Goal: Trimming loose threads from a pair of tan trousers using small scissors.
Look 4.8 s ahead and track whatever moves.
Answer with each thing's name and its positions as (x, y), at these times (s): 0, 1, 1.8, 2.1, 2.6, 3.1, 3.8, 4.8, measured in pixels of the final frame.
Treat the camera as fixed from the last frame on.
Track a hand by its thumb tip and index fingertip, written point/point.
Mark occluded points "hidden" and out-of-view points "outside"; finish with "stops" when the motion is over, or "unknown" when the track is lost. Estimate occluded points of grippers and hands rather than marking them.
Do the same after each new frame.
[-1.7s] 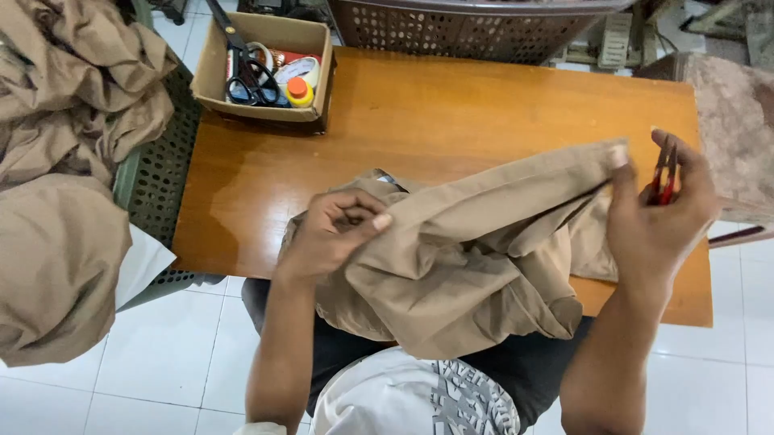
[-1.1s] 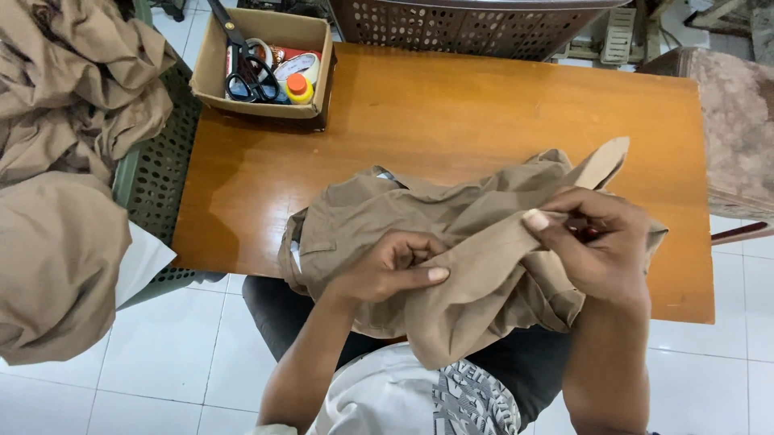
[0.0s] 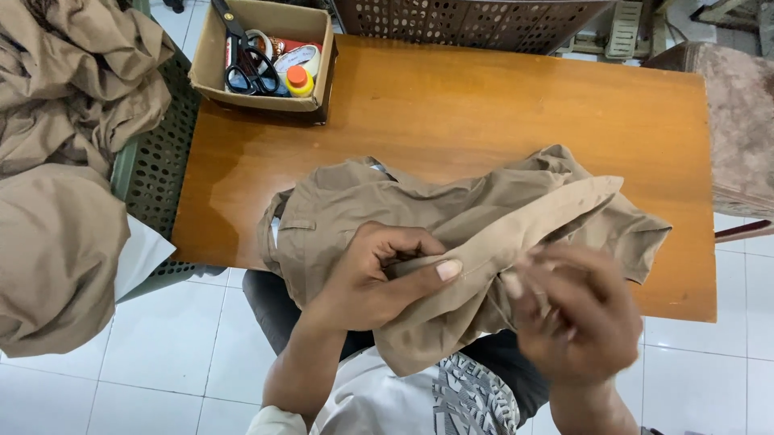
tan trousers: (457, 230) (465, 233) (460, 232) (459, 231) (453, 236) (460, 221) (456, 249) (430, 228)
small red thread snips: (561, 324) (496, 358) (504, 351) (530, 355) (557, 368) (529, 246) (706, 205) (693, 215)
left hand: (458, 266)/(451, 279) (478, 284)/(471, 287) (469, 270)/(454, 282) (457, 264)/(450, 268) (410, 204)/(420, 217) (467, 241)/(476, 245) (392, 301)/(400, 290) (379, 240)/(368, 251)
right hand: (514, 279)/(522, 271) (510, 325)/(493, 284) (494, 298)/(502, 286) (519, 300)/(524, 294) (534, 373)/(539, 380) (500, 243)/(494, 189) (632, 170)/(651, 174) (645, 179)/(656, 187)

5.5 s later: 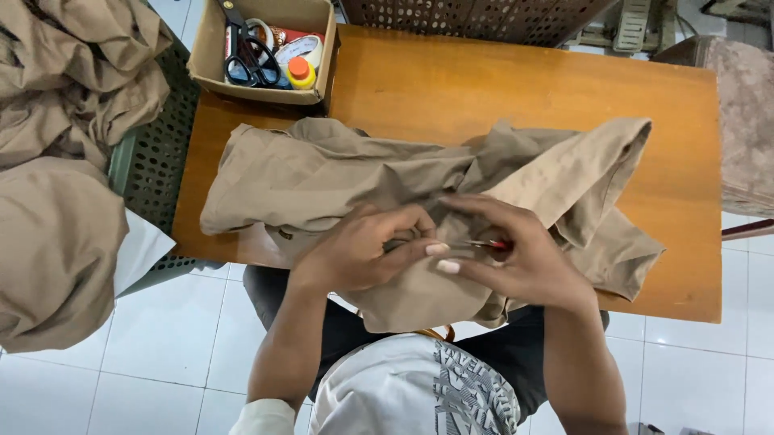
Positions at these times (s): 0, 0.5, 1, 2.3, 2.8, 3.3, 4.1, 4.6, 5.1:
tan trousers: (435, 193) (431, 215) (465, 218) (457, 205) (455, 217) (457, 212) stops
small red thread snips: (486, 245) (565, 242) hidden (528, 234) (596, 243) (587, 255) (526, 339) (511, 350) (540, 356)
left hand: (435, 241)/(427, 245) (402, 270)/(365, 242) (332, 215)/(297, 219) (419, 232)/(405, 237) (353, 232)/(350, 221) (401, 246)/(380, 260) (443, 276)/(419, 301) (447, 278)/(431, 299) (434, 256)/(393, 287)
right hand: (449, 258)/(444, 205) (513, 230)/(523, 231) (768, 213)/(754, 228) (476, 221)/(474, 215) (548, 212)/(554, 219) (538, 225)/(547, 215) (474, 268)/(478, 264) (486, 301)/(483, 284) (515, 300)/(511, 295)

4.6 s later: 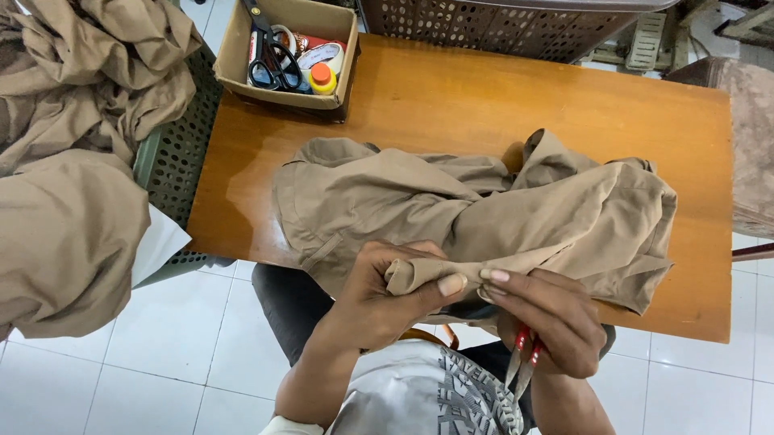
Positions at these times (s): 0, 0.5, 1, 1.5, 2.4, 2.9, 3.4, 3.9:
tan trousers: (472, 217) (472, 217) (470, 221) (471, 221) (483, 219) (493, 218) (493, 212) (477, 216)
small red thread snips: (524, 358) (553, 364) (503, 359) (500, 312) (480, 346) (459, 358) (490, 290) (513, 221)
left hand: (464, 283)/(447, 304) (451, 261)/(410, 290) (417, 224)/(373, 265) (425, 220)/(383, 259) (417, 290)/(391, 300) (426, 251)/(416, 282) (414, 246)/(405, 246) (396, 245)/(388, 234)
right hand: (501, 308)/(498, 291) (530, 309)/(525, 303) (466, 373)/(482, 363) (456, 299)/(468, 277) (468, 291)/(479, 296) (448, 315)/(462, 321) (480, 273)/(482, 263) (484, 244)/(497, 207)

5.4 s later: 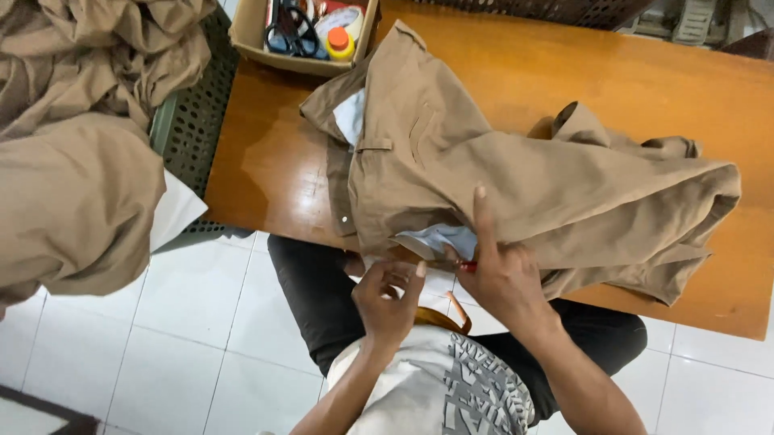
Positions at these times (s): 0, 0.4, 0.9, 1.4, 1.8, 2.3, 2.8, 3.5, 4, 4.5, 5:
tan trousers: (496, 181) (492, 173) (488, 173) (480, 173) (487, 176) (483, 180) (485, 179) (487, 185) (487, 185) stops
small red thread snips: (467, 265) (462, 236) (469, 251) (459, 235) (483, 235) (503, 248) (506, 244) (512, 279) (507, 285) (527, 316) (557, 325)
left hand: (420, 259)/(407, 264) (410, 253)/(408, 258) (381, 268)/(373, 277) (424, 276)/(437, 262) (409, 288)/(422, 272) (430, 264)/(430, 251) (417, 257)/(422, 273) (427, 263)/(430, 250) (422, 264)/(405, 235) (422, 268)/(413, 241) (448, 291)/(444, 280)
right hand: (454, 246)/(474, 193) (463, 225)/(467, 216) (438, 228)/(443, 206) (427, 269)/(405, 232) (441, 263)/(438, 233) (470, 240)/(473, 244) (489, 231)/(493, 232) (482, 258)/(490, 255) (481, 271)/(488, 252) (522, 287)/(522, 286) (524, 305)/(537, 295)

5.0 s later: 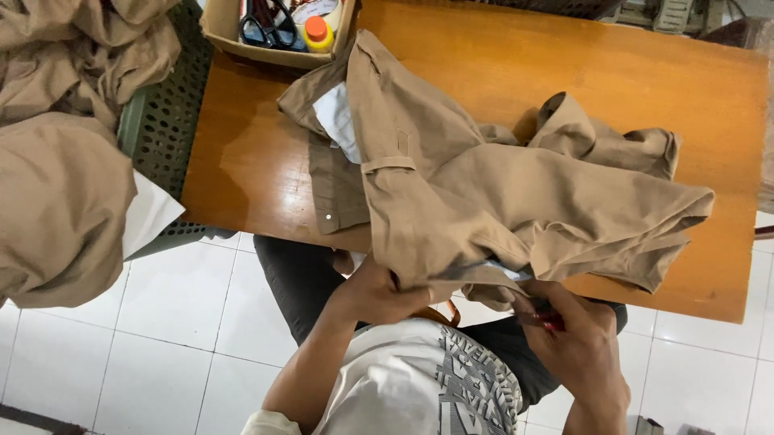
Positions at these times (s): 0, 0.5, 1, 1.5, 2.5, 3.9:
tan trousers: (472, 187) (481, 194) (490, 176) (518, 187) (513, 177) (494, 180)
small red thread snips: (547, 320) (566, 310) (611, 283) (606, 249) (595, 263) (575, 253)
left hand: (437, 291)/(433, 279) (419, 260)/(386, 237) (479, 235)/(498, 223) (484, 212)/(486, 226) (481, 248)/(508, 220) (456, 231)/(488, 216)
right hand: (513, 301)/(526, 290) (511, 287)/(537, 293) (547, 260)/(557, 236) (558, 248)/(575, 212) (535, 258)/(535, 255) (531, 245)/(553, 254)

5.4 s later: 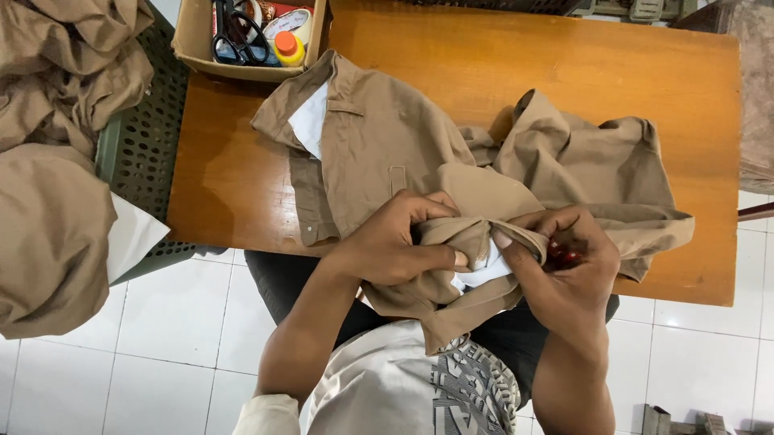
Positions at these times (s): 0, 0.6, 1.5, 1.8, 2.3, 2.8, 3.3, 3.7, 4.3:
small red thread snips: (562, 253) (558, 257) (559, 251) (559, 261) (564, 249) (543, 224) (591, 263) (525, 317) (514, 302)
left hand: (465, 262)/(459, 260) (468, 256)/(478, 208) (464, 254)/(474, 223) (456, 244)/(470, 229) (475, 263)/(462, 256) (474, 266)/(457, 264) (471, 261)/(448, 258) (473, 269)/(462, 261) (479, 281)/(467, 272)
right hand: (504, 237)/(539, 249) (489, 262)/(510, 220) (498, 243)/(518, 215) (501, 242)/(527, 217) (497, 250)/(520, 215) (497, 247)/(497, 208) (551, 271)/(569, 226) (539, 307)/(510, 274) (526, 304)/(502, 279)

